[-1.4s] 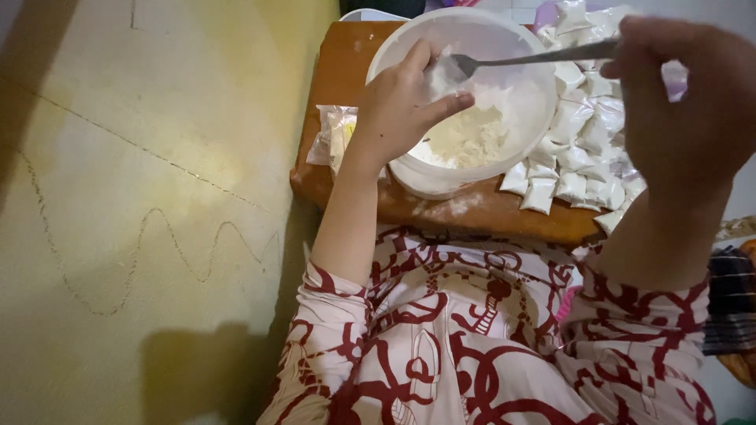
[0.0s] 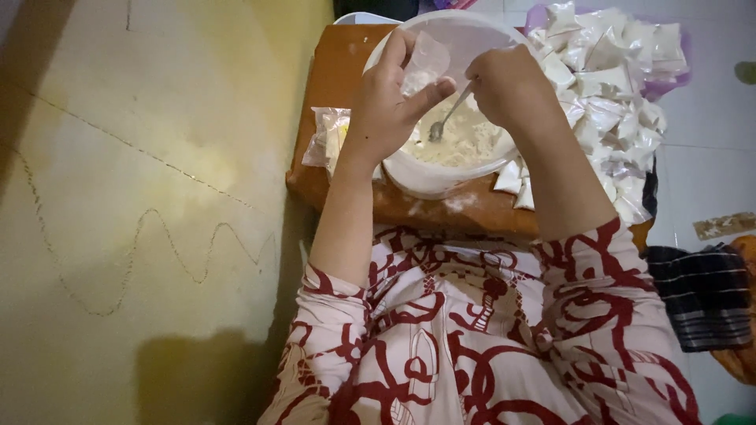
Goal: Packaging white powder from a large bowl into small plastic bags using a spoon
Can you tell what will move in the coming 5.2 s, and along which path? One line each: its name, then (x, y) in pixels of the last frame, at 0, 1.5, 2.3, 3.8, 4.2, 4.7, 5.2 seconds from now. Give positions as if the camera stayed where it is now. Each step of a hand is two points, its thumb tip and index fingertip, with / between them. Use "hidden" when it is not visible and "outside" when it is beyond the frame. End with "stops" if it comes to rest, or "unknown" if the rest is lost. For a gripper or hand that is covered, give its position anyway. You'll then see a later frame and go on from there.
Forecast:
long metal spoon: (462, 98) (527, 24) (529, 58) (462, 104) (456, 110) (476, 62) (552, 44)
small clear plastic bag: (425, 65) (431, 71) (433, 79) (423, 63) (424, 63) stops
left hand: (454, 80)/(429, 61) (461, 94)/(420, 79) (469, 99)/(424, 83) (448, 80)/(427, 60) (448, 80)/(426, 63) (452, 86)/(423, 67) (455, 91)/(422, 68)
right hand: (485, 75)/(471, 81) outside (617, 39)/(622, 46) (488, 87)/(494, 94) (464, 86)/(471, 118) (513, 35)/(498, 40) outside

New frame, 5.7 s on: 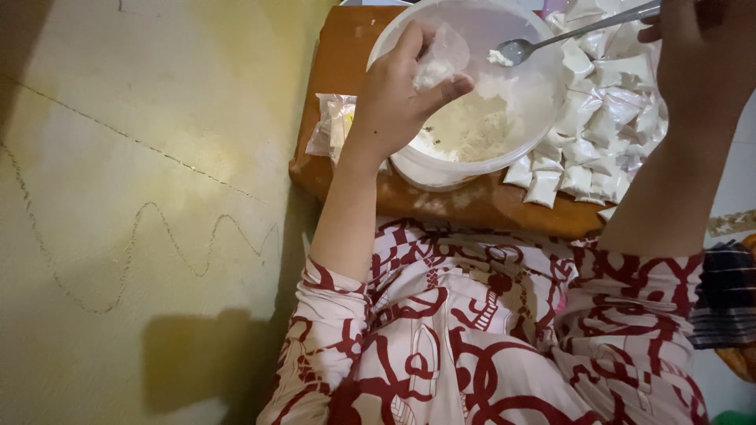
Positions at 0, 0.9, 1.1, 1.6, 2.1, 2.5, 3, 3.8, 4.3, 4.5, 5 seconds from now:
long metal spoon: (579, 31) (542, 47) (585, 2) (466, 89) (454, 103) (469, 67) (542, 23) (580, 33) (576, 16) (555, 29) (534, 55)
left hand: (472, 83)/(432, 64) (469, 80)/(443, 52) (458, 71)/(442, 43) (453, 73)/(433, 47) (458, 71)/(436, 49) (458, 78)/(436, 50) (461, 79)/(430, 60) (470, 86)/(427, 70) (477, 91)/(431, 69) (478, 91)/(432, 70) (461, 83)/(433, 62)
right hand: outside (643, 40)/(629, 71) outside/(679, 15) (492, 57)/(498, 84) (456, 72)/(468, 107) (483, 61)/(475, 69) outside (686, 1)/(681, 11) outside/(686, 12) outside/(664, 22) (627, 74)/(618, 93)

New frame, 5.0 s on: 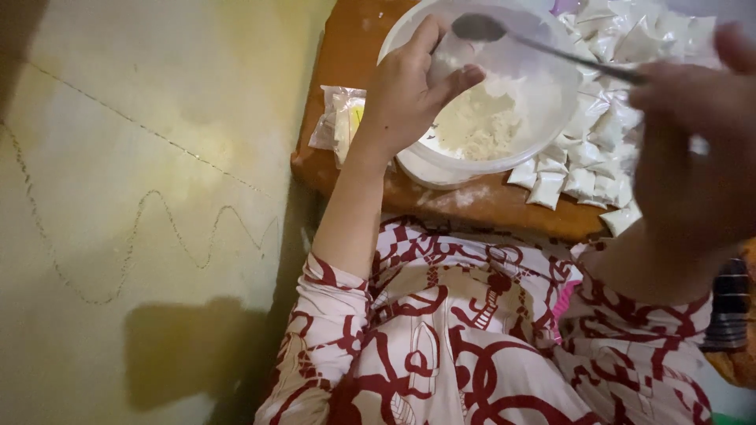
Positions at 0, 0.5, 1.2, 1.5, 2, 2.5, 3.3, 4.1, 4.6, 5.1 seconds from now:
long metal spoon: (558, 53) (487, 79) (466, 103) (459, 102) (482, 58) (546, 35) (553, 60) (511, 72) (489, 71) (463, 101)
right hand: (654, 76)/(642, 95) (512, 50)/(512, 58) (495, 73)/(492, 105) (481, 78)/(476, 103) (505, 43)/(493, 53) outside/(640, 10) (647, 55)/(642, 72) (565, 31)/(551, 42) (522, 47)/(514, 66) (492, 83)/(495, 101)

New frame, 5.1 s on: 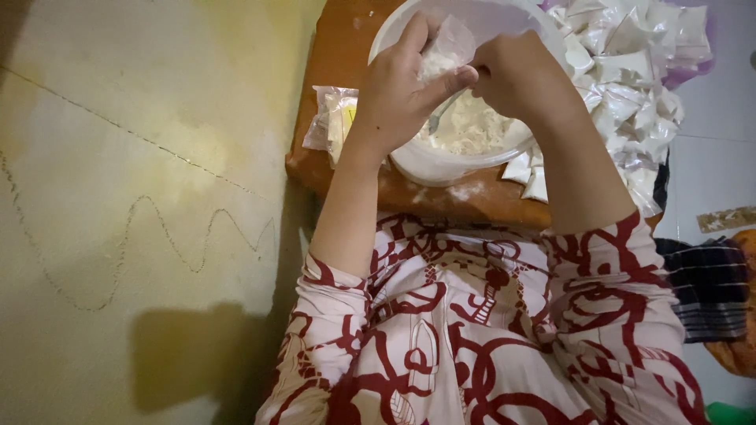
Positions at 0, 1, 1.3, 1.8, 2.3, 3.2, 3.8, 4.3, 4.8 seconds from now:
long metal spoon: (457, 97) (558, 26) (588, 18) (529, 48) (570, 22) (455, 99) (494, 40) (523, 37) (554, 34)
small clear plastic bag: (445, 50) (443, 54) (456, 64) (450, 61) (442, 44) (445, 50) (442, 52) (452, 60) (449, 65)
left hand: (471, 75)/(435, 60) (472, 80)/(433, 61) (484, 90)/(446, 54) (484, 85)/(441, 64) (463, 70)/(446, 20) (472, 77)/(442, 53) (473, 80)/(438, 57) (481, 85)/(441, 56) (483, 89)/(445, 56)
right hand: (486, 78)/(490, 97) outside outside (632, 14)/(617, 45) (693, 49)/(671, 74) (482, 81)/(479, 102) (539, 6)/(523, 8) unknown

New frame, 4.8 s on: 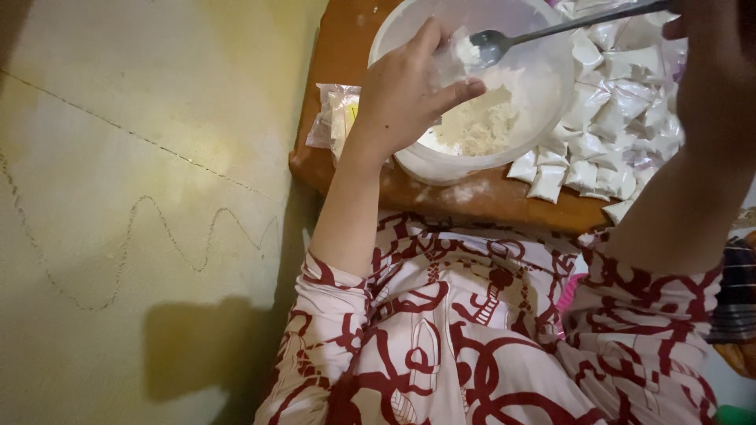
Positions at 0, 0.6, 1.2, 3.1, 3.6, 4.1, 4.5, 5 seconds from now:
long metal spoon: (561, 27) (534, 61) (492, 48) hidden hidden hidden (536, 50) hidden
small clear plastic bag: (452, 60) (446, 54) (444, 48) (446, 48) (449, 49) (453, 50) (441, 53) (444, 37)
left hand: (487, 84)/(449, 51) (481, 73)/(446, 45) (469, 63)/(445, 43) (482, 78)/(443, 45) (483, 76)/(445, 40) (484, 76)/(446, 39) (477, 76)/(445, 36) (467, 65)/(450, 23)
right hand: outside/(678, 5) (609, 76)/(617, 77) (530, 22)/(552, 31) unknown

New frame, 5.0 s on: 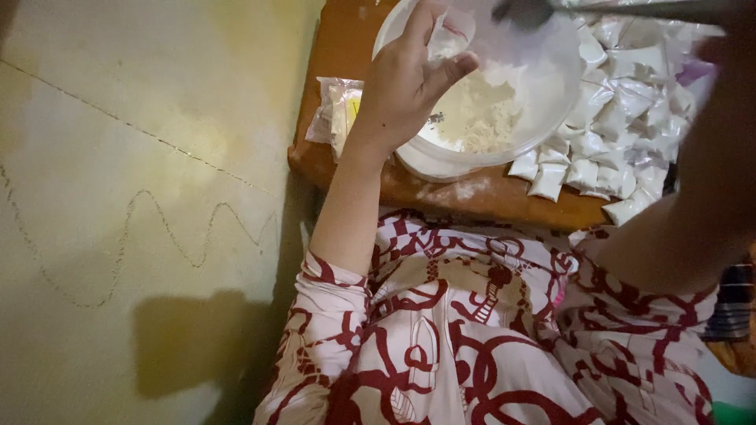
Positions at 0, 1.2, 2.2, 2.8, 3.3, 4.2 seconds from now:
long metal spoon: hidden (484, 48) hidden (562, 32) (488, 49) (467, 99)
small clear plastic bag: (450, 34) (450, 44) (458, 53) (448, 42) stops
left hand: (474, 64)/(456, 20) (484, 77)/(445, 48) (489, 79)/(445, 55) (474, 64)/(450, 36) (480, 68)/(446, 36) (480, 67)/(444, 48)

